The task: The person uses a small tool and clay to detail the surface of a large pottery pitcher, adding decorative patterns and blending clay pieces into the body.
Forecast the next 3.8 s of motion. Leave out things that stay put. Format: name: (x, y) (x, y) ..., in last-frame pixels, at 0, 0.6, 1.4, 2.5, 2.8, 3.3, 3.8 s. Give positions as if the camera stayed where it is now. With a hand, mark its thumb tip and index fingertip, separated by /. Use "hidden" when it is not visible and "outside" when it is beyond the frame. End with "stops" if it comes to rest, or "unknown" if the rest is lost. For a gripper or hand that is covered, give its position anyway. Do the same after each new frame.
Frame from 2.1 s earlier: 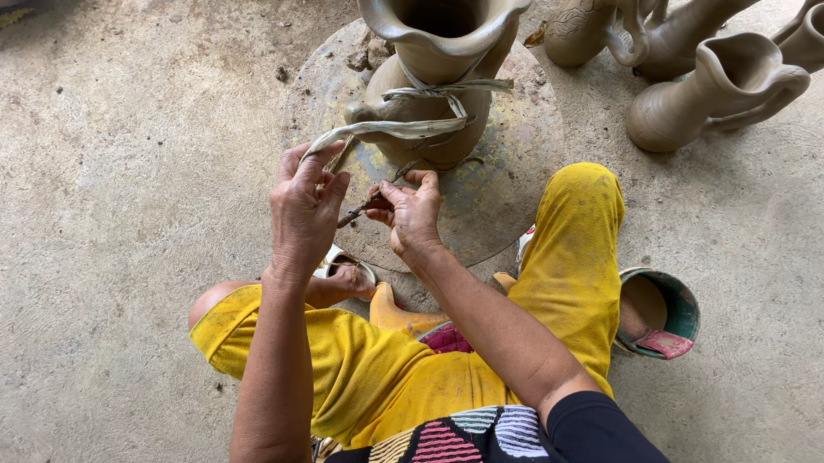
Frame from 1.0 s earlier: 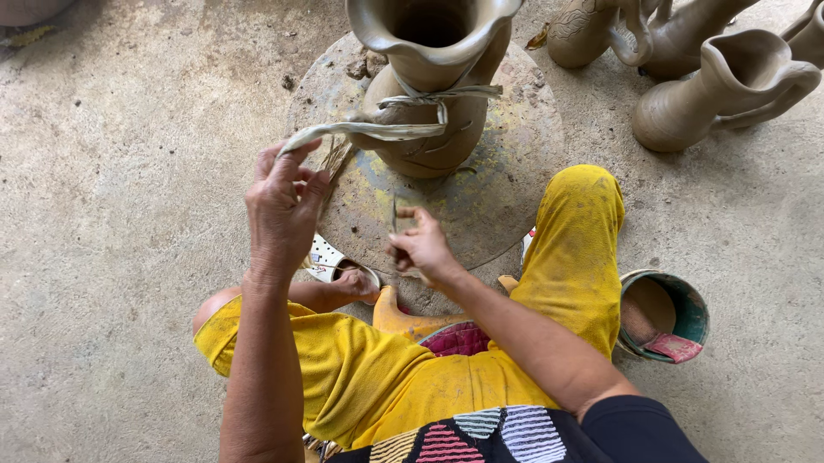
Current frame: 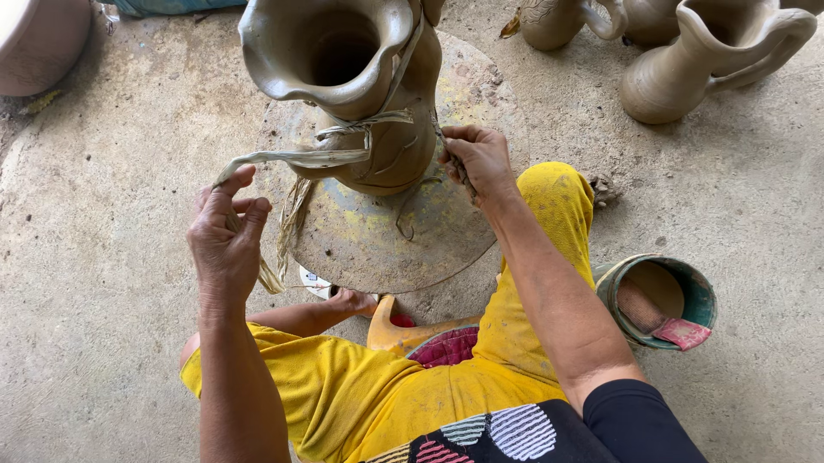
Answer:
thin clay carving tool: (455, 161) (445, 164) (428, 188) (394, 190) (394, 193) (382, 205) (328, 260)
pale raffia string: (303, 158) (300, 159) (297, 162) (298, 164) (298, 164) (299, 164) (328, 156)
left hand: (268, 202)/(251, 172) (269, 205)/(252, 174) (267, 209)/(249, 177) (266, 212)/(250, 182) (267, 213)/(251, 183) (271, 214)/(253, 184) (304, 206)/(306, 194)
right hand: (449, 140)/(444, 134) (438, 142)/(432, 135) (420, 162)/(420, 148) (397, 207)/(394, 183) (395, 212)/(395, 189) (384, 225)/(383, 208) (346, 284)/(333, 260)

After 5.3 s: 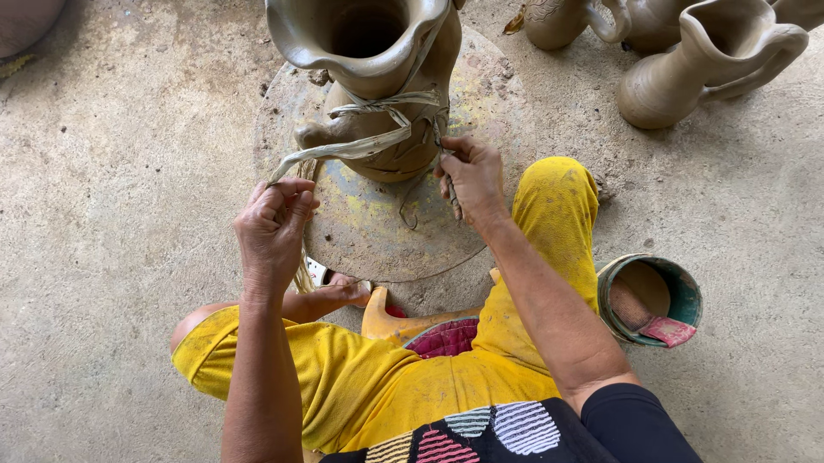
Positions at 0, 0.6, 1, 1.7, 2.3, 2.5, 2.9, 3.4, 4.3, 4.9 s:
thin clay carving tool: (447, 177) (421, 190) (406, 210) (388, 249) (469, 162) (470, 161) (463, 166) (435, 191) (379, 243) (469, 172)
pale raffia string: (337, 150) (339, 151) (336, 152) (344, 147) (349, 145) (352, 146) (352, 149) (350, 150) (358, 140) (355, 149)
left hand: (310, 194)/(311, 190) (310, 198)/(311, 190) (308, 197)/(308, 190) (318, 193)/(321, 189) (326, 190)/(326, 180) (327, 192)/(327, 183) (325, 196)/(325, 186) (325, 199)/(325, 189) (359, 204)/(351, 186) (330, 189)/(332, 184)
right hand: (443, 156)/(440, 142) (421, 192)/(418, 178) (404, 207)/(405, 189) (396, 266)/(380, 251) (468, 149)/(461, 140) (467, 145)/(460, 136) (459, 152)/(454, 142) (433, 188)/(432, 177) (385, 258)/(374, 239) (471, 158)/(464, 152)

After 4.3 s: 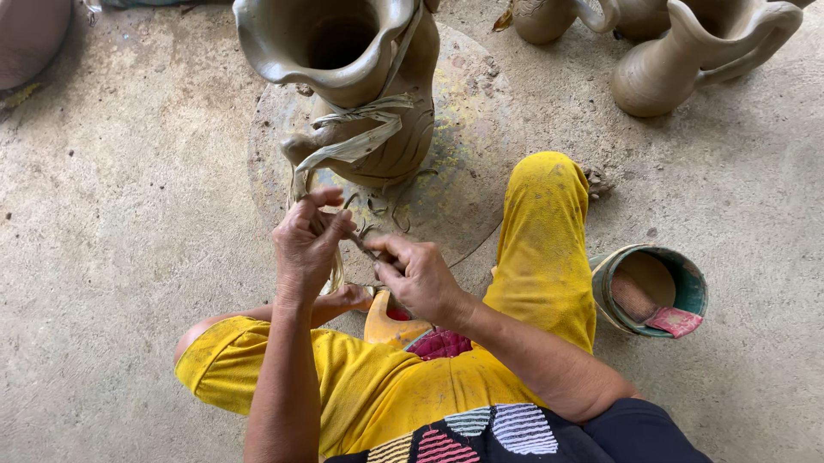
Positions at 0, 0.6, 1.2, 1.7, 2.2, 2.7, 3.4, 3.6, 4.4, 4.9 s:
thin clay carving tool: (368, 250) (459, 175) (446, 187) (404, 218) (398, 237) (412, 239) (383, 227) (414, 251) (457, 105) (461, 97)
pale raffia string: (342, 150) (340, 159) (341, 160) (340, 163) (343, 156) (342, 147) (358, 156) (311, 155) (313, 166) (316, 166)
left hand: (347, 213)/(339, 195) (318, 199)/(320, 194) (323, 201)/(324, 195) (328, 207)/(326, 198) (339, 205)/(347, 201) (353, 206)/(355, 219) (357, 210)/(355, 217) (287, 198)/(298, 214) (261, 192)/(284, 197) (265, 189)/(285, 194)
right hand: (375, 265)/(363, 246) (459, 161)/(453, 155) (444, 170)/(439, 160) (415, 228)/(406, 215) (411, 261)/(403, 238) (412, 256)/(407, 233) (406, 255)/(400, 233) (416, 254)/(409, 232) (465, 110)/(459, 107) (462, 97)/(458, 95)

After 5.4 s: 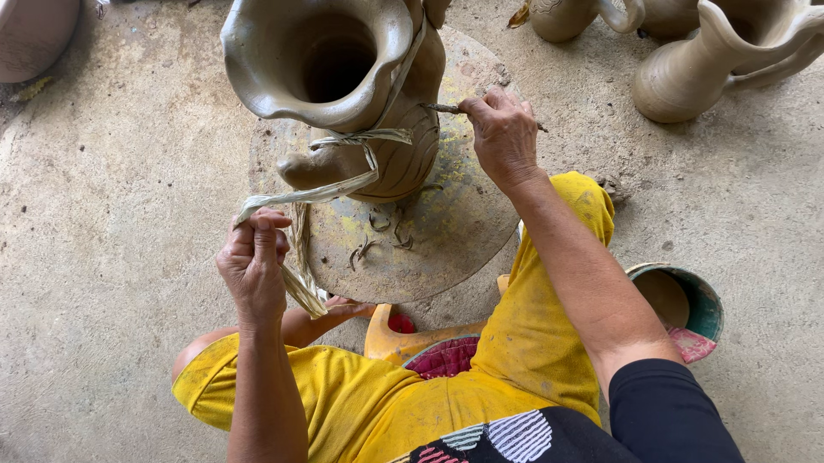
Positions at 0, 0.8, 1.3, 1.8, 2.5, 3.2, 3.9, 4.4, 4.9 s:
thin clay carving tool: (466, 111) (462, 115) (474, 123) (396, 271) (476, 134) (469, 108) (448, 226) (474, 217) (522, 187)
pale raffia string: (315, 194) (313, 193) (308, 195) (323, 281) (285, 245) (293, 226) (284, 312) (266, 461) outside
left hand: (264, 219)/(284, 223) (263, 220)/(282, 224) (262, 220)/(280, 227) (359, 281)/(358, 267) (274, 250)/(284, 249) (283, 241)/(288, 240) (339, 284)/(345, 286) (432, 363)/(429, 327) (475, 353)/(471, 315)
right hand: (468, 110)/(462, 108) (475, 119)/(468, 113) (486, 122)/(483, 122) (419, 279)/(397, 266) (461, 118)/(454, 120) (441, 104)/(444, 104) (428, 221)/(429, 220) (455, 229)/(457, 228) (503, 198)/(504, 189)

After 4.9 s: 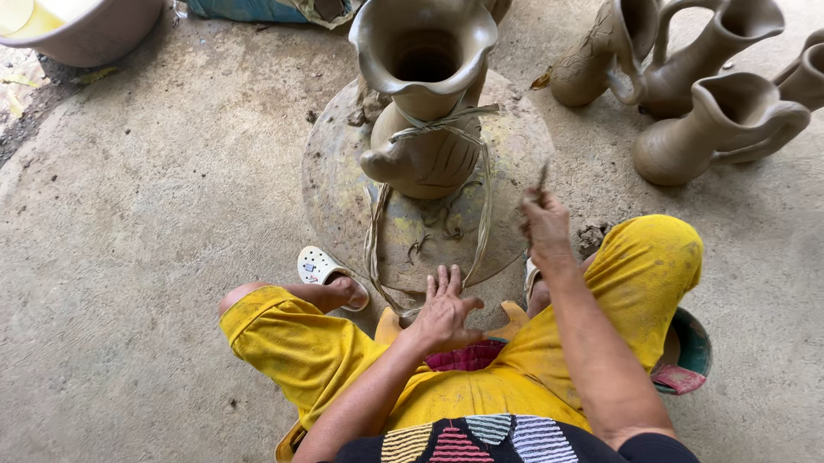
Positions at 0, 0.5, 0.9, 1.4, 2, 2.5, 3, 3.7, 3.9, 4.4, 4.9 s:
thin clay carving tool: (538, 195) (471, 253) (488, 266) (497, 271) (511, 282) (563, 259) (565, 234) (454, 277) (430, 287) (491, 254) (424, 177)
rough lump of clay: (367, 107) (367, 107) (367, 107) (367, 107) (374, 200) (323, 240) (253, 359) (284, 335) (284, 335) hidden hidden
left hand: (481, 337)/(479, 305) (437, 255)/(464, 247) (432, 276)/(433, 245) (418, 244)/(419, 235) (380, 220)/(349, 188) (309, 246)/(304, 229) (248, 361)/(248, 369) (251, 304)/(253, 299) (408, 293)/(402, 269) (413, 275)/(380, 225) (425, 281)/(390, 236)
right hand: (522, 203)/(523, 196) (469, 253)/(454, 246) (482, 264)/(468, 246) (493, 265)/(480, 250) (504, 272)/(491, 259) (567, 262)/(555, 247) (563, 229)/(553, 223) (461, 287)/(448, 271) (461, 300)/(441, 281) (490, 264)/(484, 242) (437, 199)/(431, 182)

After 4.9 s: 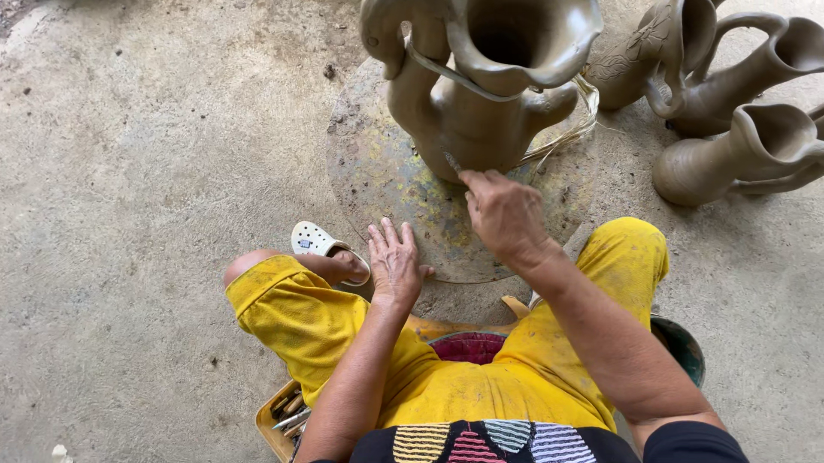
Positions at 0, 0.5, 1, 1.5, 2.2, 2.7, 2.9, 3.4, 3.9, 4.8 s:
thin clay carving tool: (460, 168) (456, 148) (454, 150) (458, 142) (504, 238) (456, 248) (459, 236) (563, 204) (501, 153) (490, 141)
left hand: (431, 272)/(401, 221) (438, 271)/(405, 220) (440, 268)/(407, 219) (442, 269)/(411, 223) (447, 260)/(418, 226) (422, 227)/(379, 191) (437, 250)/(388, 211) (419, 233)/(395, 195) (450, 262)/(426, 219) (422, 257)/(409, 218)
right hand: (469, 194)/(466, 175) (465, 173)/(464, 154) (464, 176)/(462, 157) (472, 179)/(469, 152) (482, 224)/(474, 225) (458, 245)/(452, 251) (447, 247)/(444, 254) (522, 207)/(510, 198) (506, 163)/(500, 150) (490, 151)/(484, 137)

